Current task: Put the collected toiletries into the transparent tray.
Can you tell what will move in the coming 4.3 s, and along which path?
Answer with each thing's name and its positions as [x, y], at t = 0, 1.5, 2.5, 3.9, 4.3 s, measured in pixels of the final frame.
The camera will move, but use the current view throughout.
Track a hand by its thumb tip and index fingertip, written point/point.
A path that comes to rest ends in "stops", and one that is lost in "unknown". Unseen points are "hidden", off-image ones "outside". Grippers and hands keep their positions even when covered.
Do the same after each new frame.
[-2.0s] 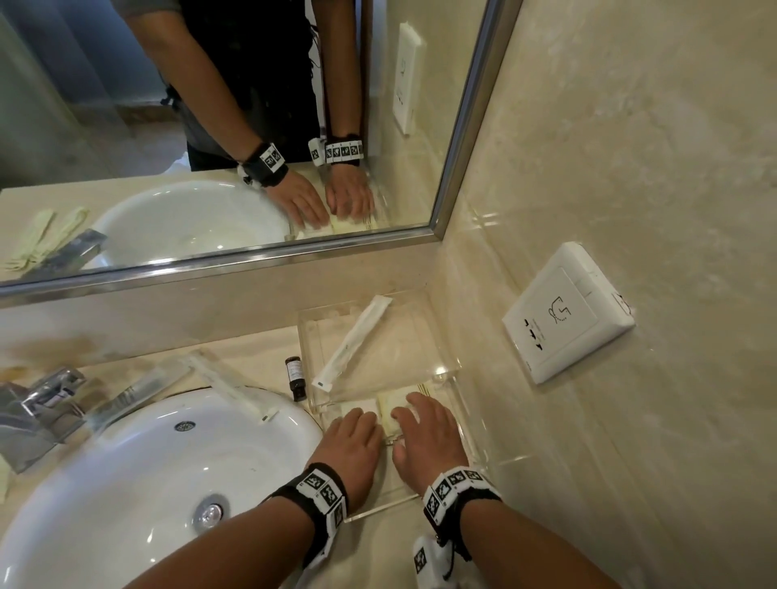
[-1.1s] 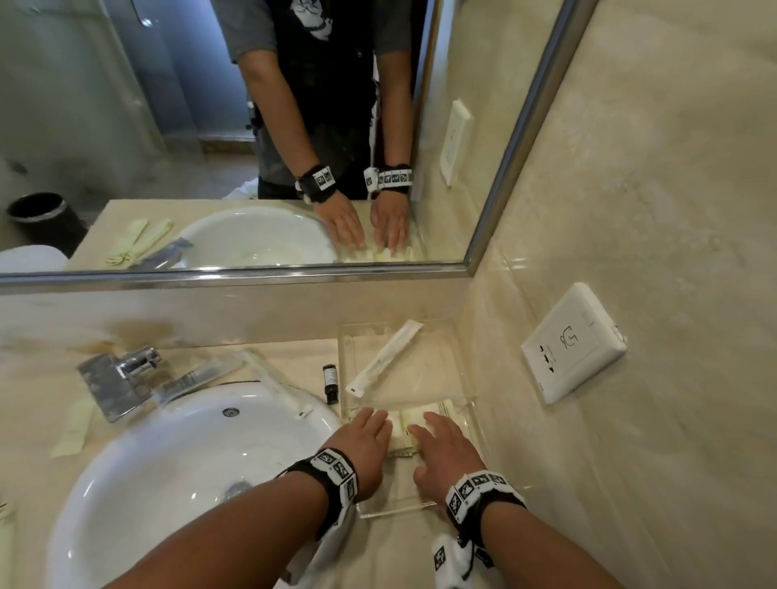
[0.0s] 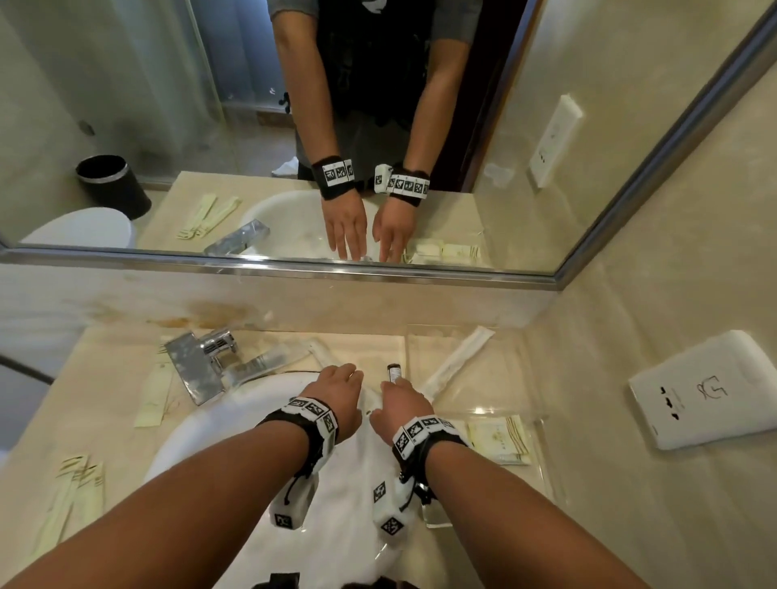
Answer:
small dark bottle with white label: [395, 373] [411, 371] [527, 434] [529, 435] [533, 438]
left hand: [360, 406]/[359, 367] [395, 410]/[399, 362] [484, 486]/[488, 460] [479, 470]/[487, 440] [453, 425]/[459, 397]
right hand: [380, 410]/[384, 394] [409, 403]/[401, 378] [520, 467]/[516, 452] [522, 471]/[528, 433] [485, 438]/[482, 398]

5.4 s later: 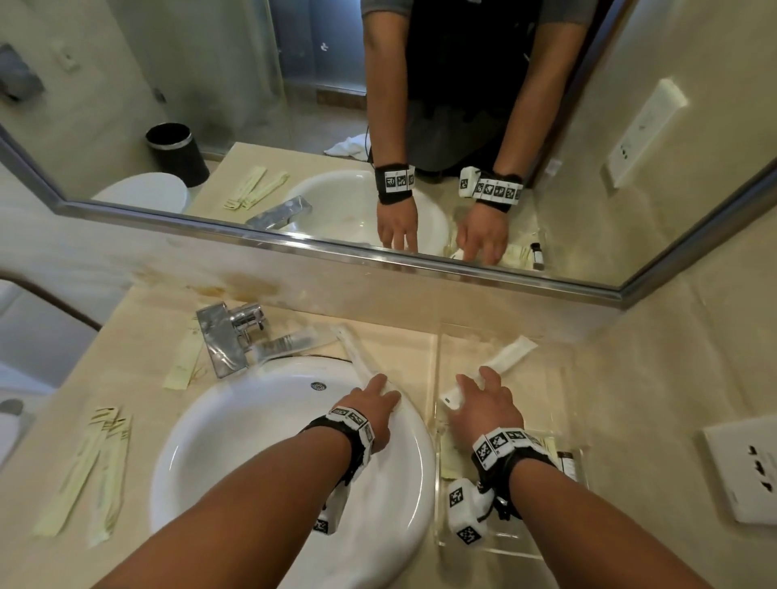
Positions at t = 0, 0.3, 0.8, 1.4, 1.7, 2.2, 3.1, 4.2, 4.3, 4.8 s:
long white toiletry packet: [492, 370] [495, 366] [477, 371] [475, 416] [481, 413] [531, 447] [552, 515] [546, 517] [548, 514] [526, 533]
long white toiletry packet: [359, 361] [360, 359] [380, 356] [420, 370] [461, 394] [505, 420] [529, 483] [531, 489] [531, 485] [511, 509]
left hand: [377, 427]/[394, 398] [382, 417]/[389, 404] [377, 404]/[391, 403] [394, 400]/[416, 414] [430, 448]/[443, 456] [491, 511]/[487, 441] [503, 524]/[483, 532] [518, 521]/[504, 528] [514, 517]/[498, 519] [539, 460]/[521, 462]
right hand: [449, 403]/[458, 374] [455, 403]/[457, 389] [487, 425]/[475, 387] [465, 415]/[465, 424] [468, 429]/[463, 420] [496, 443]/[489, 449] [570, 481]/[549, 492] [578, 497]/[567, 504] [588, 496]/[569, 501] [522, 475]/[518, 473]

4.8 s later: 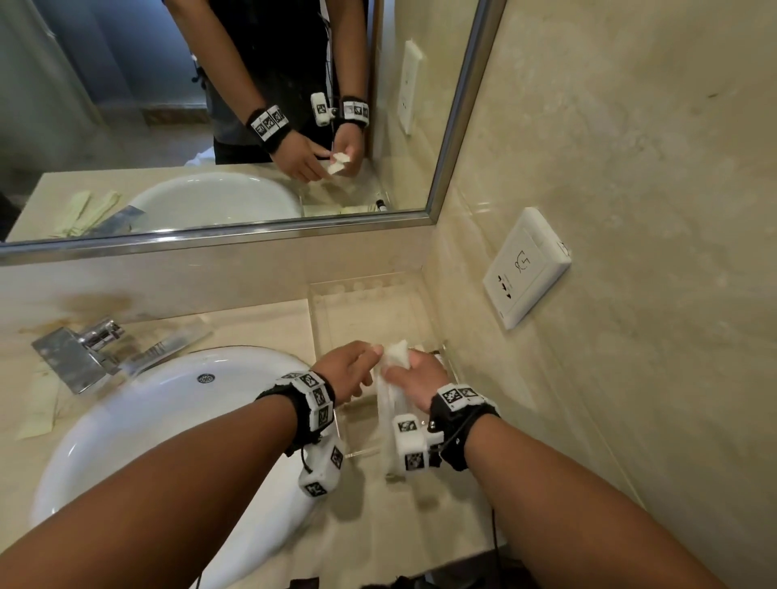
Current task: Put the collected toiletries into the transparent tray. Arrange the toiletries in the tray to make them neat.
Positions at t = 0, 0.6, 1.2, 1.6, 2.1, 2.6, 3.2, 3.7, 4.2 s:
long white toiletry packet: [393, 407] [389, 408] [392, 406] [381, 421] [404, 418] [403, 417] [395, 429] [335, 469] [335, 469]
long white toiletry packet: [388, 401] [384, 403] [386, 403] [378, 418] [401, 414] [400, 412] [391, 421] [336, 450] [336, 450]
left hand: [384, 346]/[380, 359] [392, 366]/[372, 376] [361, 397]/[358, 401] [356, 436]/[361, 433] [353, 445]/[380, 422] [348, 446]/[373, 412] [352, 463]/[372, 429] [309, 435]/[313, 395] [142, 444]/[140, 405]
right hand: [381, 367]/[381, 368] [373, 391]/[374, 394] [406, 410]/[393, 407] [395, 429]/[374, 415] [415, 416]/[417, 417] [418, 421]/[415, 397] [418, 441]/[407, 410] [385, 418]/[377, 386] [231, 416]/[220, 388]

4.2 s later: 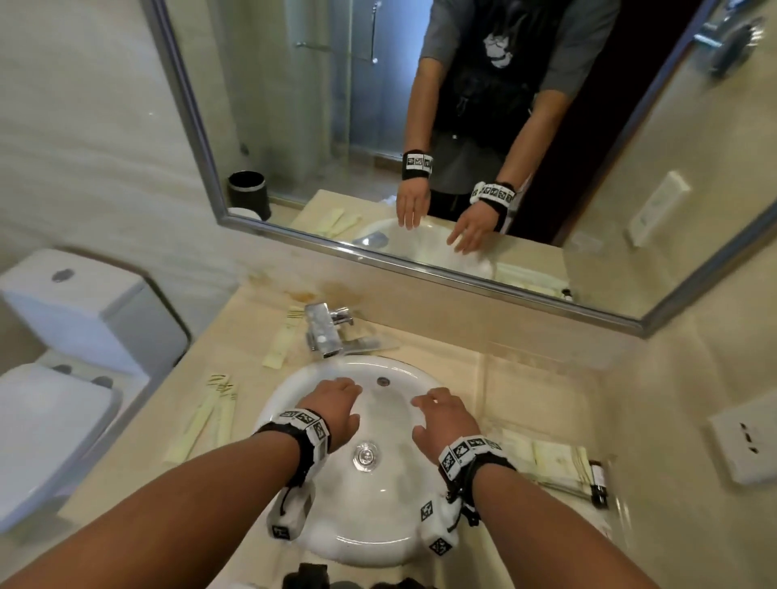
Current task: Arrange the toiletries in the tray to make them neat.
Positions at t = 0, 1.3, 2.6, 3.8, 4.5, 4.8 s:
comb in clear wrapper: [368, 345] [353, 344] [352, 355] [240, 410] [236, 405] [234, 404]
long pale yellow packet: [283, 340] [283, 340] [288, 336] [214, 420] [227, 404] [224, 401]
pair of long pale yellow packets: [210, 419] [210, 419] [210, 419] [210, 419] [234, 414] [233, 411]
left hand: [358, 412]/[360, 382] [285, 367]/[286, 353] [276, 360]/[273, 340] [200, 432]/[183, 417] [219, 422]/[213, 413] [216, 423]/[220, 416]
right hand: [419, 424]/[413, 396] [357, 354]/[356, 341] [351, 371]/[343, 366] [239, 404]/[243, 403] [223, 417]/[233, 418] [221, 415]/[231, 416]

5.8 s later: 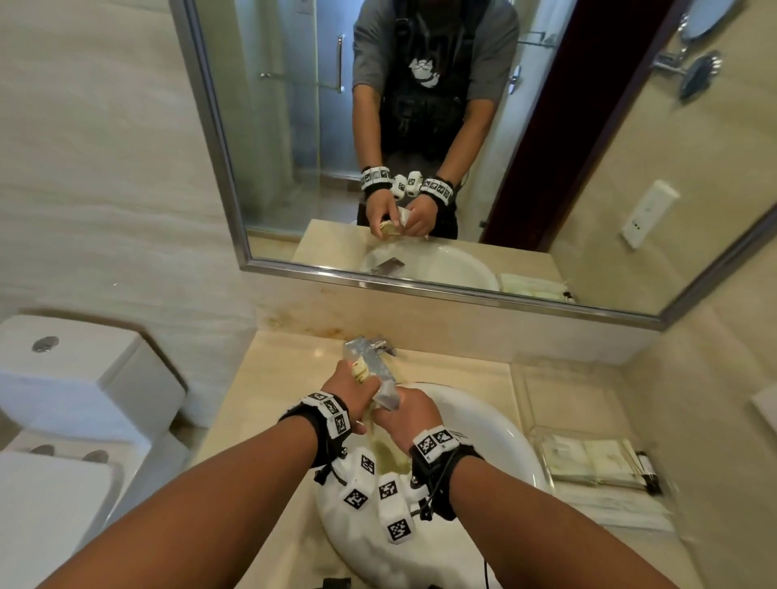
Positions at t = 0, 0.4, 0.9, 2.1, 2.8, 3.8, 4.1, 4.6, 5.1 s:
comb in clear wrapper: [387, 396] [442, 402] [510, 420] [630, 487] [624, 483] [626, 486] [632, 485] [623, 493] [627, 493]
long pale yellow packet: [375, 413] [444, 432] [507, 427] [651, 481] [635, 477] [641, 478] [638, 472] [645, 488] [646, 489]
pair of long pale yellow packets: [375, 417] [435, 433] [485, 424] [625, 483] [616, 480] [627, 481] [626, 476] [635, 491] [638, 492]
left hand: [378, 379]/[359, 361] [425, 385]/[426, 384] [450, 385]/[438, 390] [596, 453]/[586, 482] [575, 474]/[552, 465] [580, 502]/[580, 497] [577, 506]/[581, 499] [578, 528]/[586, 525] [583, 508]/[585, 503]
right hand: [373, 412]/[381, 409] [432, 419]/[442, 424] [497, 439]/[497, 430] [641, 502]/[634, 487] [643, 499]/[632, 480] [647, 506]/[634, 486] [649, 505]/[639, 484] [647, 508]/[630, 488] [649, 513]/[635, 494]

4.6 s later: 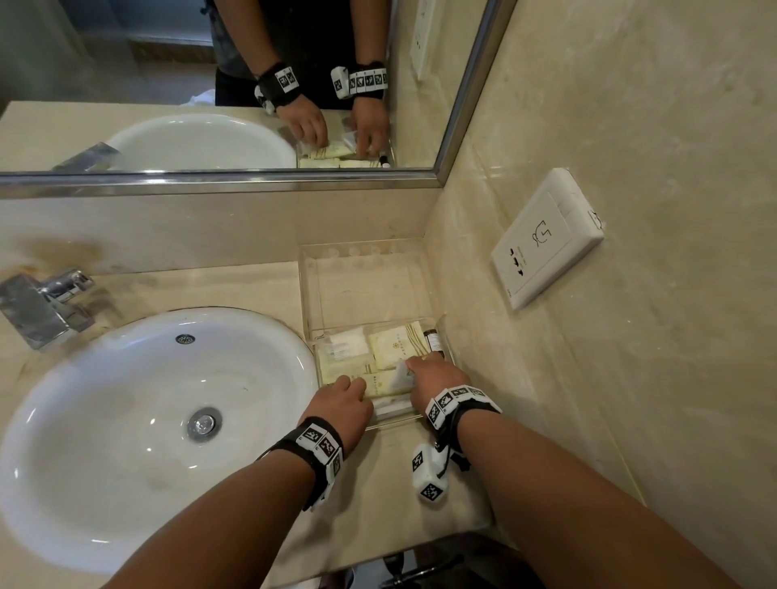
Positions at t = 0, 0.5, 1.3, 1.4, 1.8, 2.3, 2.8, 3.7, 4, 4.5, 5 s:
comb in clear wrapper: [403, 378] [404, 378] [395, 396] [394, 397] [424, 385] [408, 386] [403, 391] [397, 392] [398, 395] [397, 396] [389, 398]
long pale yellow packet: [381, 383] [382, 384] [391, 379] [390, 379] [402, 372] stops
pair of long pale yellow packets: [381, 385] [382, 386] [390, 381] [389, 382] [402, 374] stops
left hand: [341, 431]/[349, 426] [348, 409]/[358, 401] [355, 411]/[369, 394] [356, 412]/[368, 396] [369, 382]/[375, 349] [377, 384]/[378, 359] [384, 378]/[387, 353] [384, 390]/[393, 359] [386, 391]/[392, 360] [392, 385]/[390, 354] [378, 389]/[388, 361]
right hand: [421, 387]/[413, 369] [421, 392]/[413, 376] [415, 404]/[405, 390] [412, 403]/[404, 393] [430, 362]/[433, 384] [424, 372]/[421, 392] [426, 369]/[426, 381] [408, 380]/[416, 371] [413, 394]/[416, 396] [413, 386]/[412, 381] [406, 389]/[411, 387]

